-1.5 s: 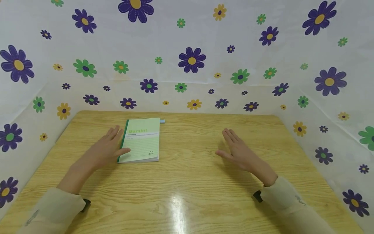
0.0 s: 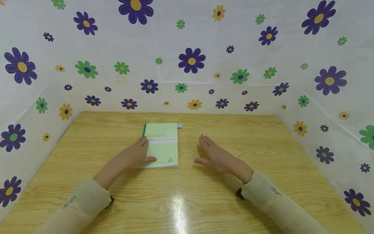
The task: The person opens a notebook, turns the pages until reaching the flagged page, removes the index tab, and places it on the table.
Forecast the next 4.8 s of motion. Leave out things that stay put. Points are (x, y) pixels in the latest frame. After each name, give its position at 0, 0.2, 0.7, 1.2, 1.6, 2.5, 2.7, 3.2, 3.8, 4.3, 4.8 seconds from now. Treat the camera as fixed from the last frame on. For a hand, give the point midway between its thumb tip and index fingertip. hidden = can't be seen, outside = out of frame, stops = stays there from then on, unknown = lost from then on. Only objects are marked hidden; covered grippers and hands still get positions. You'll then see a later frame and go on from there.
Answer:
light green notebook: (160, 144) (166, 147) (179, 151) (183, 154) (186, 156) (191, 163) (192, 166) (193, 168) stops
left hand: (155, 148) (160, 151) (171, 154) (175, 158) (176, 161) (179, 170) (180, 173) unknown
right hand: (198, 147) (196, 149) (196, 154) (199, 159) (203, 161) (208, 169) unknown

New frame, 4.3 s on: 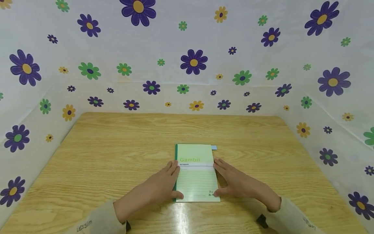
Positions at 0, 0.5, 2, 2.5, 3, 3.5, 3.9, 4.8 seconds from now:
light green notebook: (196, 172) (196, 172) (196, 172) (195, 172) (194, 172) (190, 171) (184, 171) (176, 171)
left hand: (183, 179) (183, 180) (192, 158) (195, 147) (193, 145) (178, 145) (163, 146) (147, 165)

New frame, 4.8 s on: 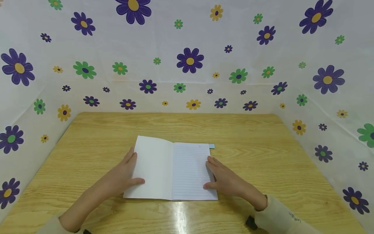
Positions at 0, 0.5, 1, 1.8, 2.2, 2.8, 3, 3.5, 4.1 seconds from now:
left hand: (144, 164) (144, 170) (143, 173) unknown
right hand: (206, 172) (206, 172) (207, 171) (205, 175) (205, 174) (210, 163) (209, 164) (209, 163) (205, 163)

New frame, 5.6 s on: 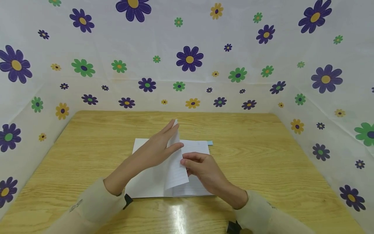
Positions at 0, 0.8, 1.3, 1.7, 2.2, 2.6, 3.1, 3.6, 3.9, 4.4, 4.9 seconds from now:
left hand: (182, 134) (173, 143) (158, 149) (149, 155) (150, 164) (151, 169) (152, 172) (149, 172) unknown
right hand: (182, 158) (189, 160) (204, 158) (207, 162) (206, 165) (205, 170) (206, 171) (207, 169) (207, 172) (207, 170) (208, 167)

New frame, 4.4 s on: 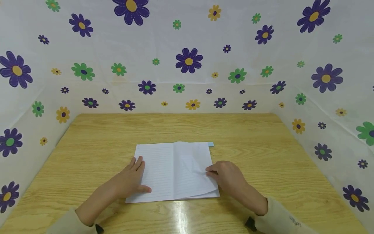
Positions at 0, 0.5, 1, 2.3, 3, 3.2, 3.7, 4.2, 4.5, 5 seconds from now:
right hand: (207, 171) (208, 169) (208, 161) (202, 159) (195, 157) (193, 156) (188, 155) (185, 155) (183, 156) (189, 157)

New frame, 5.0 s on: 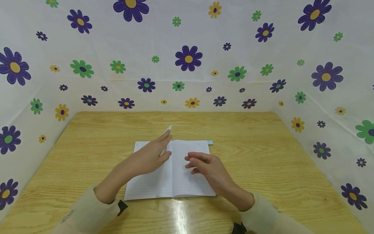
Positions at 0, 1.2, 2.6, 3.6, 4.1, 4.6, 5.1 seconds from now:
left hand: (173, 143) (147, 158) (148, 169) stops
right hand: (189, 156) (204, 160) (205, 170) (207, 171) (207, 169) (210, 159) (202, 160)

